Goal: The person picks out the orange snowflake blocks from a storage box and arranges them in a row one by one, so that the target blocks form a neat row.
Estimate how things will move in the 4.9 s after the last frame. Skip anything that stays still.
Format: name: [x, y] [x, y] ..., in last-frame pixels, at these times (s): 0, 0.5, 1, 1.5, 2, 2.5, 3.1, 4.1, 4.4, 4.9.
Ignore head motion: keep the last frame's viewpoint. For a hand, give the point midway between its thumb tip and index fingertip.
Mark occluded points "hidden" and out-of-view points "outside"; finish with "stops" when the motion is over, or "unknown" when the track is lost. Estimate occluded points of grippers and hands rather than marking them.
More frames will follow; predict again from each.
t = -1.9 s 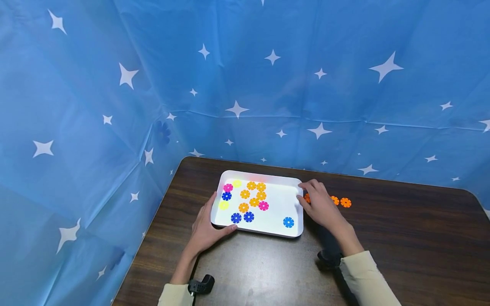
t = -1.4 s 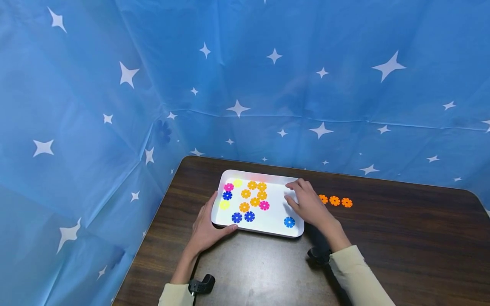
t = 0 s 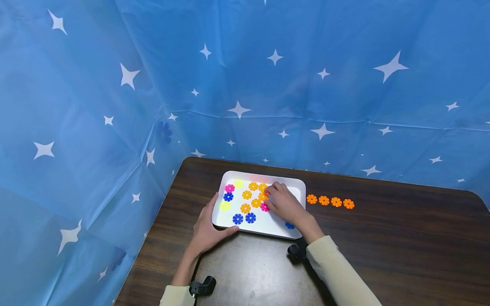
orange snowflake block: [263, 196] [262, 196] [263, 196] [263, 196] [270, 197] [277, 197] [288, 198] [314, 197] [322, 198] [335, 200]
right hand: [258, 194] [257, 194] [256, 194] [258, 194] [263, 194] [268, 194] [278, 195] [304, 195] [311, 195] [322, 197]

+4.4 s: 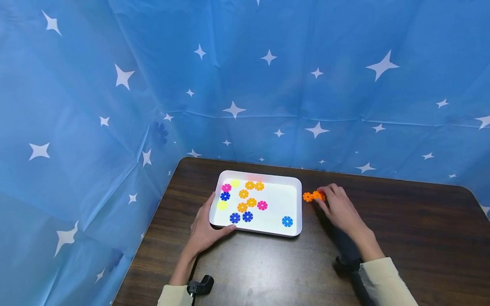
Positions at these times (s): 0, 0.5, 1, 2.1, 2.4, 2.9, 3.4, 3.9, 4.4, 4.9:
orange snowflake block: [318, 196] [331, 197] [344, 198] [356, 201] stops
right hand: [307, 193] [318, 194] [332, 195] [343, 197] [343, 198] [344, 198] [340, 196] [328, 194] [312, 192] [300, 191]

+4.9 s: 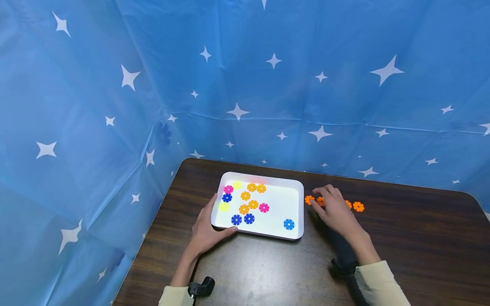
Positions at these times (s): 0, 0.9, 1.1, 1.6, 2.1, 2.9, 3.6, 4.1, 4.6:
orange snowflake block: [253, 205] [253, 205] [253, 205] [253, 205] [253, 205] [253, 205] [253, 206] [257, 204] [263, 203]
right hand: [302, 194] [278, 195] [275, 195] [266, 198] [258, 199] [250, 201] [247, 203] [250, 202] [255, 200]

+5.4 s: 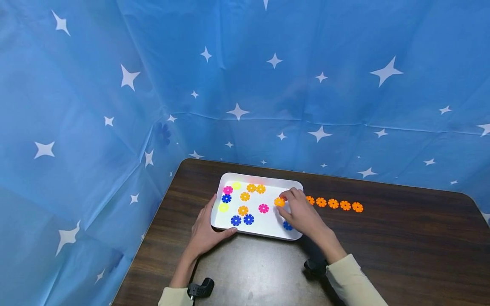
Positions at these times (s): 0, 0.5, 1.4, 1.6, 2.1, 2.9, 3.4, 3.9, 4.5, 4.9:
orange snowflake block: [279, 202] [295, 201] [327, 203] [333, 202] [347, 204] [364, 207] [371, 208] stops
right hand: [270, 200] [285, 199] [315, 199] [320, 199] [335, 201] [349, 203] [356, 205] [356, 205] [356, 204] [351, 201]

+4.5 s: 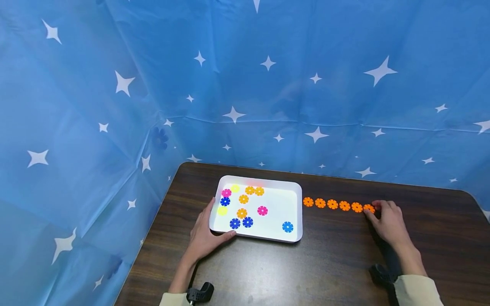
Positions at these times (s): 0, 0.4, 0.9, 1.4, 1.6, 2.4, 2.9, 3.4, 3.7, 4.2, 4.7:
right hand: [356, 204] [350, 201] [341, 196] [325, 195] [319, 195] [300, 195] [287, 197] [274, 199] [268, 200] [259, 203] [247, 206]

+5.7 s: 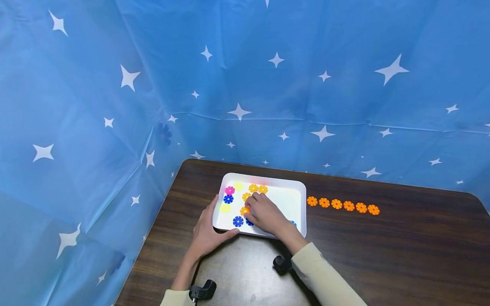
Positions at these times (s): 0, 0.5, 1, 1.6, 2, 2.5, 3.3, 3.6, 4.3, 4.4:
orange snowflake block: [245, 212] [245, 212] [245, 211] [256, 206] [267, 204] [285, 203] [308, 202] [319, 204] [338, 205] [341, 207]
right hand: [241, 206] [239, 207] [241, 205] [250, 202] [260, 201] [276, 200] [297, 200] [309, 200] [326, 202] [329, 203]

